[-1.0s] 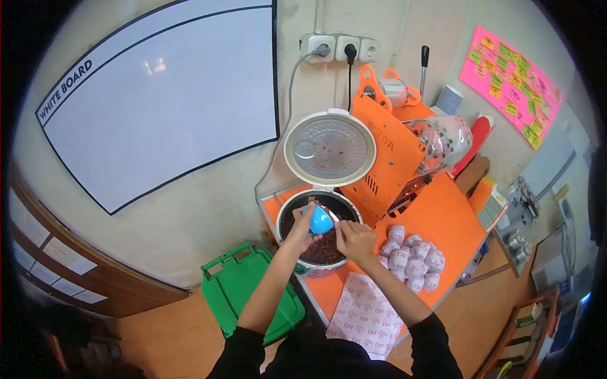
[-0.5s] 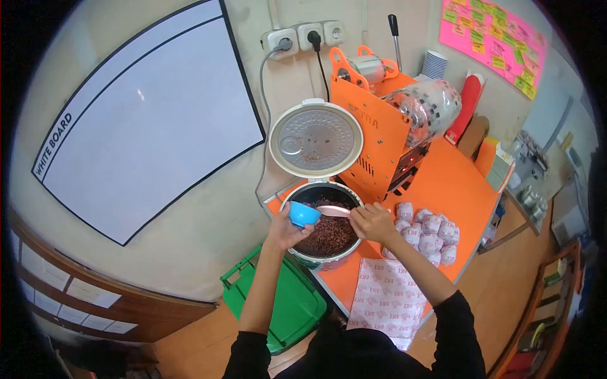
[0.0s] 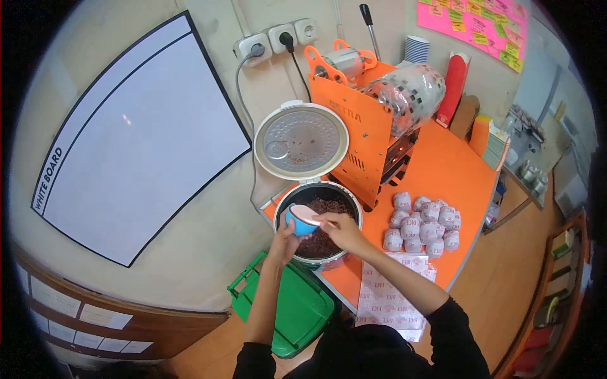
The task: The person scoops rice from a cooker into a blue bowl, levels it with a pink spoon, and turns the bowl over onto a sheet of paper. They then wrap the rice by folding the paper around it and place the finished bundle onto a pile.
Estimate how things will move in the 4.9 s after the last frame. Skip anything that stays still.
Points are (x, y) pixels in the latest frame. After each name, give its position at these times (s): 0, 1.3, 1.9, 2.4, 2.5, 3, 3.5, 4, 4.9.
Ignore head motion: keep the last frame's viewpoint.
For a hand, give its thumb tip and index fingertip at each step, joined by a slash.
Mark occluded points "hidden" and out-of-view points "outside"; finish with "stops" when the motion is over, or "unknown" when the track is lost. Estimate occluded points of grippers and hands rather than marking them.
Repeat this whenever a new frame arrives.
small blue bowl: (302, 223) (287, 238) (390, 288) (447, 262) stops
pink rice spoon: (310, 216) (317, 235) stops
printed wrapping paper sheet: (392, 293) (392, 293) (390, 289) (395, 292) (395, 291) (397, 292) (394, 284) (393, 278) (394, 277)
molded portion of red rice: hidden (289, 239) (360, 276) (408, 297) (408, 297) (408, 297) (408, 297) hidden hidden
left hand: (291, 218)/(293, 207) (308, 249)/(272, 238) (380, 331)/(385, 323) (381, 327)/(382, 326) (380, 327)/(381, 326) (387, 326)/(384, 321) (374, 290)/(375, 289) (363, 276)/(366, 285) (372, 282)/(375, 276)
right hand: (323, 223)/(316, 218) (323, 219)/(325, 218) (386, 298)/(400, 279) (448, 266)/(463, 261) (444, 270)/(461, 260) (401, 323)/(400, 319) (423, 291)/(423, 294) (399, 302)/(401, 287) (395, 306)/(396, 289)

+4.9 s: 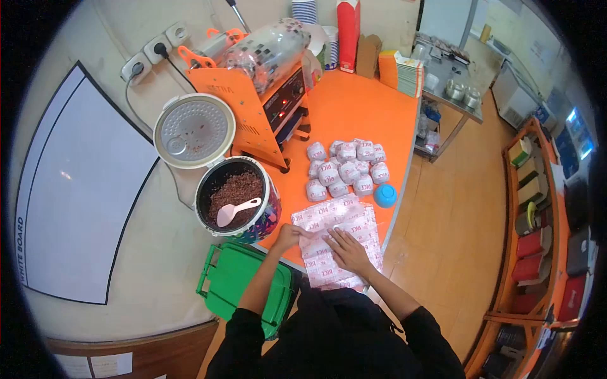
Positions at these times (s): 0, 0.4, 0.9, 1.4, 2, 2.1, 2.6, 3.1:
printed wrapping paper sheet: (329, 226) (334, 226) (335, 237) (333, 235) (336, 238) (336, 238) (348, 223) (372, 183)
left hand: (308, 237)/(309, 230) (331, 229)/(335, 223) (331, 254)/(336, 241) (319, 240)/(320, 236) (327, 248)/(322, 240) (334, 253)/(324, 238) (348, 216)/(338, 214) (362, 177)/(355, 178)
right hand: (336, 253)/(328, 236) (340, 252)/(332, 237) (344, 248)/(344, 239) (352, 234)/(350, 225) (349, 244)/(348, 234) (348, 246)/(348, 231) (359, 230)/(354, 213) (370, 181)/(373, 182)

